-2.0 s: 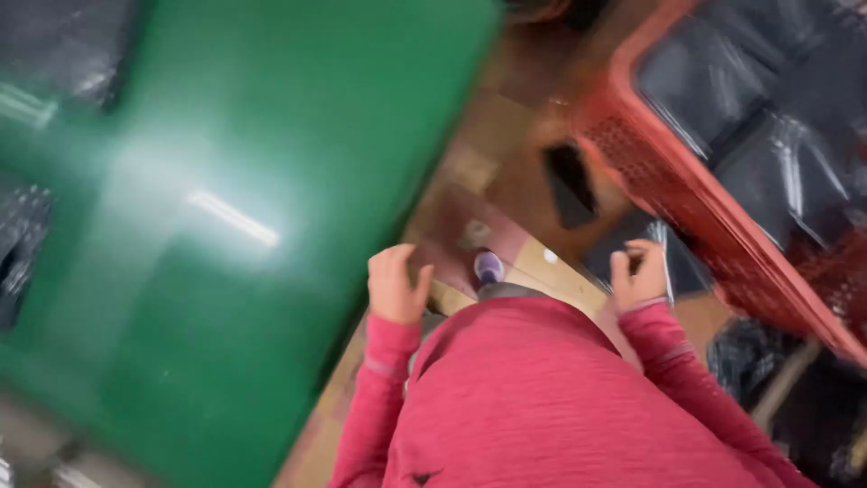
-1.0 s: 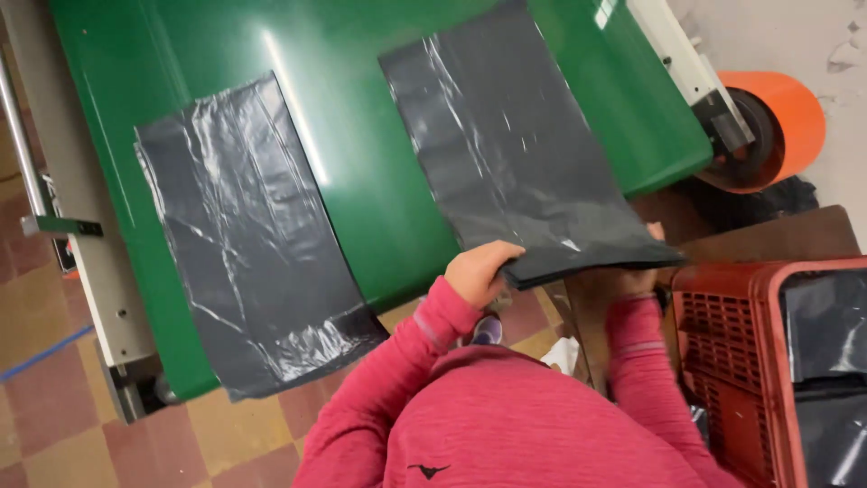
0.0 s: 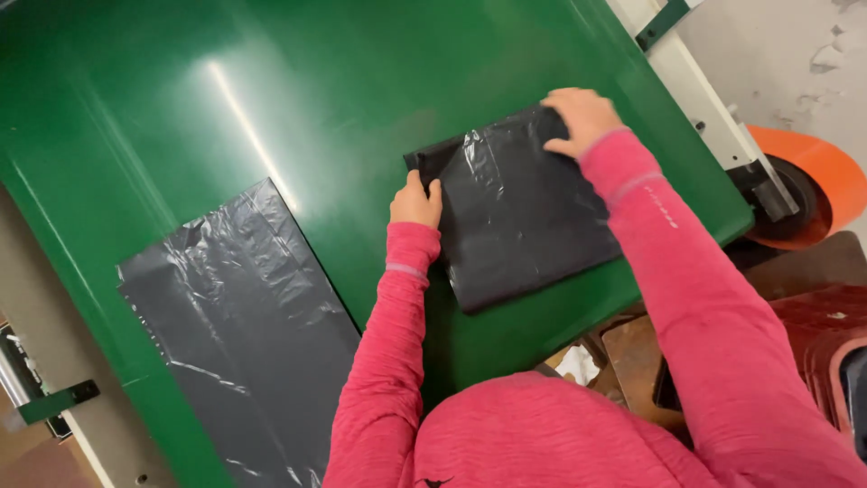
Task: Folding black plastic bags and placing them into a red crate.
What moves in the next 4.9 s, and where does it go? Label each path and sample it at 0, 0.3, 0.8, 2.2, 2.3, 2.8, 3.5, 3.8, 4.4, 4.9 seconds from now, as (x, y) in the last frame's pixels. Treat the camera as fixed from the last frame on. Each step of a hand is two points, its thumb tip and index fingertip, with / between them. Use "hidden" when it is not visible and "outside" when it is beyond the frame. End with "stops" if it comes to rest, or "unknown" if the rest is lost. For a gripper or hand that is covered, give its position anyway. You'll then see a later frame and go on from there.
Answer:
black plastic bag: (515, 210) (508, 194) (529, 229) (576, 304) stops
black plastic bag: (244, 346) (244, 346) (244, 346) (244, 346) (244, 346) (348, 349) (324, 399) (295, 398) (320, 331) (301, 372)
left hand: (435, 181)/(416, 180) (511, 202)/(498, 181) (440, 251)/(439, 224) (500, 432)/(488, 431) (459, 484)/(463, 486) (345, 422)/(349, 425) (322, 480)/(303, 464) outside/(248, 466) (237, 312)/(224, 308) (218, 353)/(265, 326)
right hand: (548, 143)/(550, 101) (531, 142)/(531, 114) (601, 230)/(591, 226) (594, 365)/(603, 358) (554, 414)/(552, 409) (451, 370)/(440, 363) (462, 427)/(456, 402) (450, 365)/(434, 351) (345, 266)/(340, 238) (339, 334)/(328, 334)

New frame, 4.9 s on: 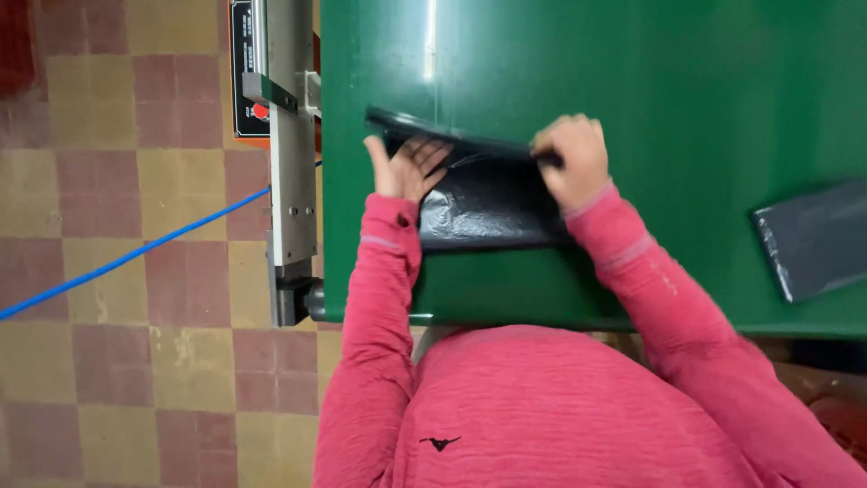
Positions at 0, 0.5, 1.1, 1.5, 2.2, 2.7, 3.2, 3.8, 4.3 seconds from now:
black plastic bag: (817, 241) (817, 241) (817, 241) (817, 241) (786, 267) (784, 321) outside hidden hidden
black plastic bag: (481, 187) (476, 228) (560, 222) (608, 272) (787, 257) (768, 303) outside outside outside
left hand: (385, 137)/(430, 133) (413, 268)/(407, 243) (518, 193)/(510, 193) (599, 264)/(596, 258) (793, 232)/(770, 213) (792, 302)/(817, 290) outside (625, 421)/(635, 404) (518, 384)/(497, 336)
right hand: (541, 160)/(538, 152) (540, 262)/(533, 248) (574, 249)/(567, 233) (613, 280)/(622, 274) (832, 284)/outside (823, 325)/outside outside (712, 401)/(715, 395) (682, 350)/(646, 329)

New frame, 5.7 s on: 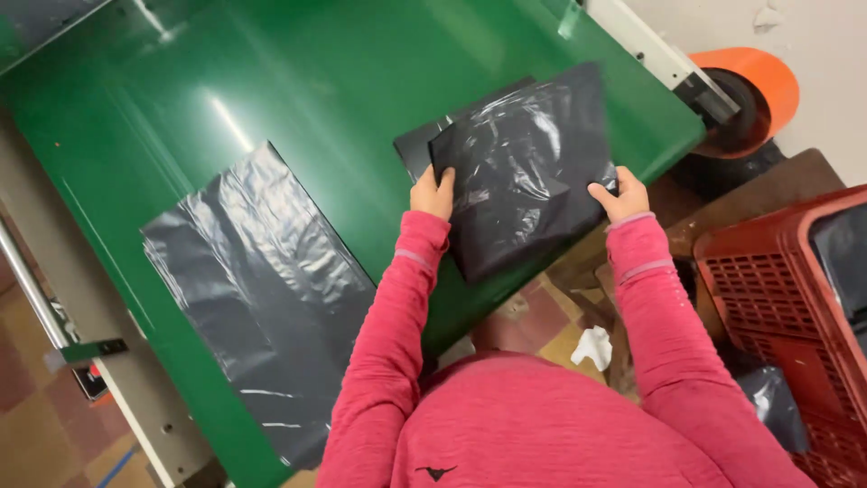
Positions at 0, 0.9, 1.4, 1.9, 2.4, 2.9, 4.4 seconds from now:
black plastic bag: (518, 174) (500, 176) (507, 157) (534, 162) (553, 198) (560, 205) (544, 236)
black plastic bag: (264, 298) (264, 298) (264, 298) (264, 298) (264, 298) (264, 298) (327, 336)
left hand: (452, 171)/(446, 164) (457, 157)/(427, 147) (395, 183)/(448, 154) (500, 240)/(490, 226) (507, 194)/(512, 213) (517, 219)/(510, 211) (347, 351)/(346, 353)
right hand: (594, 185)/(606, 172) (503, 110)/(497, 75) (558, 141)/(550, 138) (548, 225)/(530, 194) (572, 220)/(559, 217) (526, 229)/(522, 216) (456, 305)/(455, 296)

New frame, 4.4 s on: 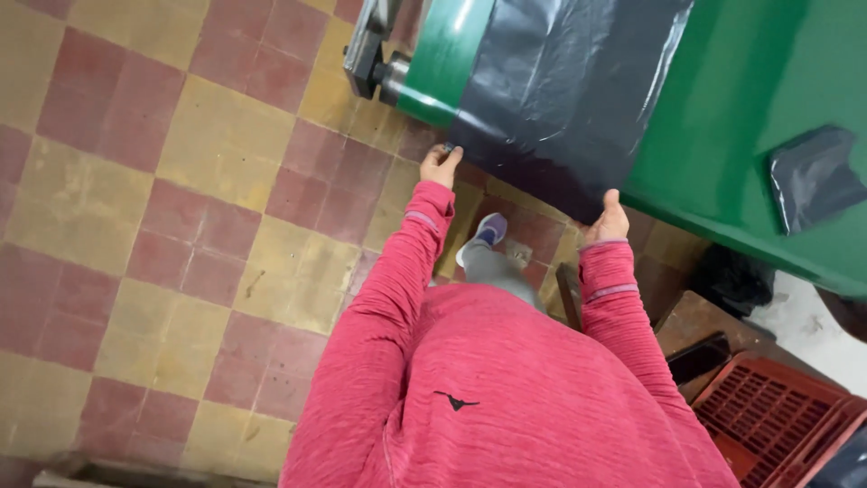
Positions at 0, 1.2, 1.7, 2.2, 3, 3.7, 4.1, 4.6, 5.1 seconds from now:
black plastic bag: (816, 179) (816, 179) (816, 179) (816, 179) (816, 179) (759, 295) (689, 467) hidden hidden
black plastic bag: (569, 95) (574, 17) (574, 39) (587, 75) (652, 171) (771, 294) (686, 462) (663, 443) (660, 425)
left hand: (460, 144)/(454, 145) outside outside (486, 132)/(483, 123) (657, 142)/(656, 123) (743, 273)/(756, 259) (789, 472)/(824, 482) (697, 385)/(719, 380) (648, 230)/(677, 219)
right hand: (614, 191)/(604, 184) outside (630, 89)/(634, 73) (558, 152)/(564, 112) (652, 193)/(670, 196) (788, 308)/outside (694, 481)/(707, 481) (665, 481)/outside (641, 262)/(645, 254)

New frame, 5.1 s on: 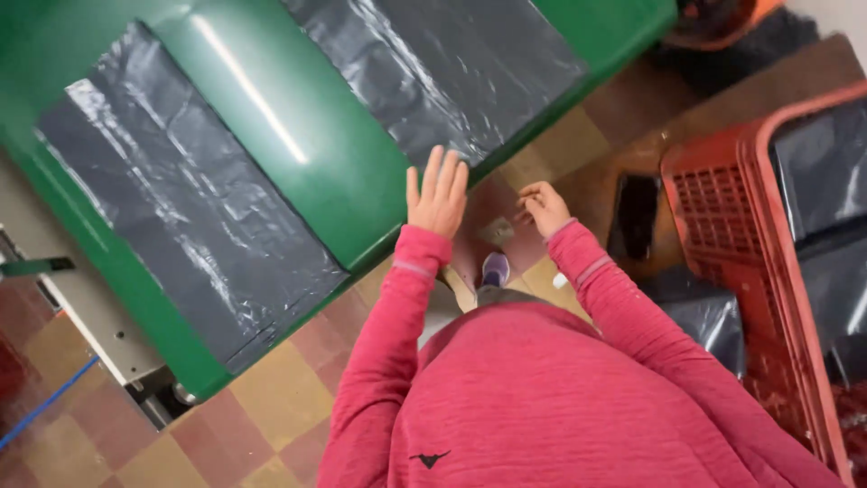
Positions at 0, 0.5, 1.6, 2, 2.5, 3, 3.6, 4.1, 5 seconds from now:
black plastic bag: (440, 68) (384, 27) outside outside (322, 19) (370, 89) (398, 146) (391, 200) (391, 200)
black plastic bag: (190, 197) (190, 197) (190, 197) (190, 197) (190, 197) (190, 197) (190, 197) (294, 258) (301, 228)
left hand: (460, 190)/(461, 165) (422, 150)/(419, 146) outside outside (253, 61)/(250, 49) (379, 171)/(376, 163) (353, 164)/(343, 158) (200, 410)/(194, 399) (211, 407)/(207, 401)
right hand: (530, 197)/(528, 188) (533, 101)/(551, 75) outside outside (409, 14)/(393, 9) (378, 166)/(353, 134) (451, 158)/(451, 148) (308, 366)/(290, 354) (305, 357)/(298, 350)

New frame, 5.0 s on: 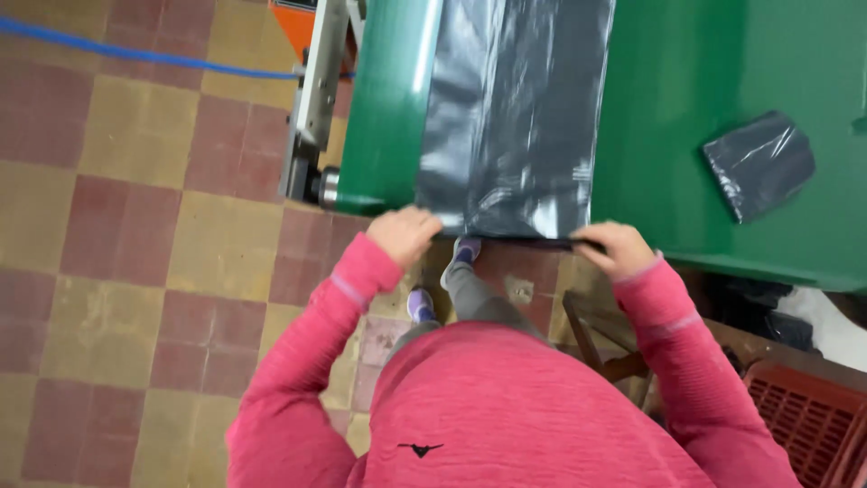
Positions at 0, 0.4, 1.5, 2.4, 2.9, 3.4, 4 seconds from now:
black plastic bag: (759, 165) (759, 165) (759, 165) (759, 165) (759, 165) (748, 170) (802, 343)
black plastic bag: (515, 119) (505, 125) (493, 152) (551, 162) (673, 197) (697, 156) (717, 295)
left hand: (426, 232)/(431, 224) (453, 55)/(444, 45) (441, 144)/(417, 96) (543, 128)/(526, 127) (703, 173)/(691, 157) (753, 146)/(732, 122) (854, 369)/outside
right hand: (579, 247)/(574, 236) (615, 80)/(622, 71) (574, 174)/(574, 167) (579, 189)/(582, 167) (736, 213)/(767, 211) (775, 188)/(839, 180) (838, 379)/outside

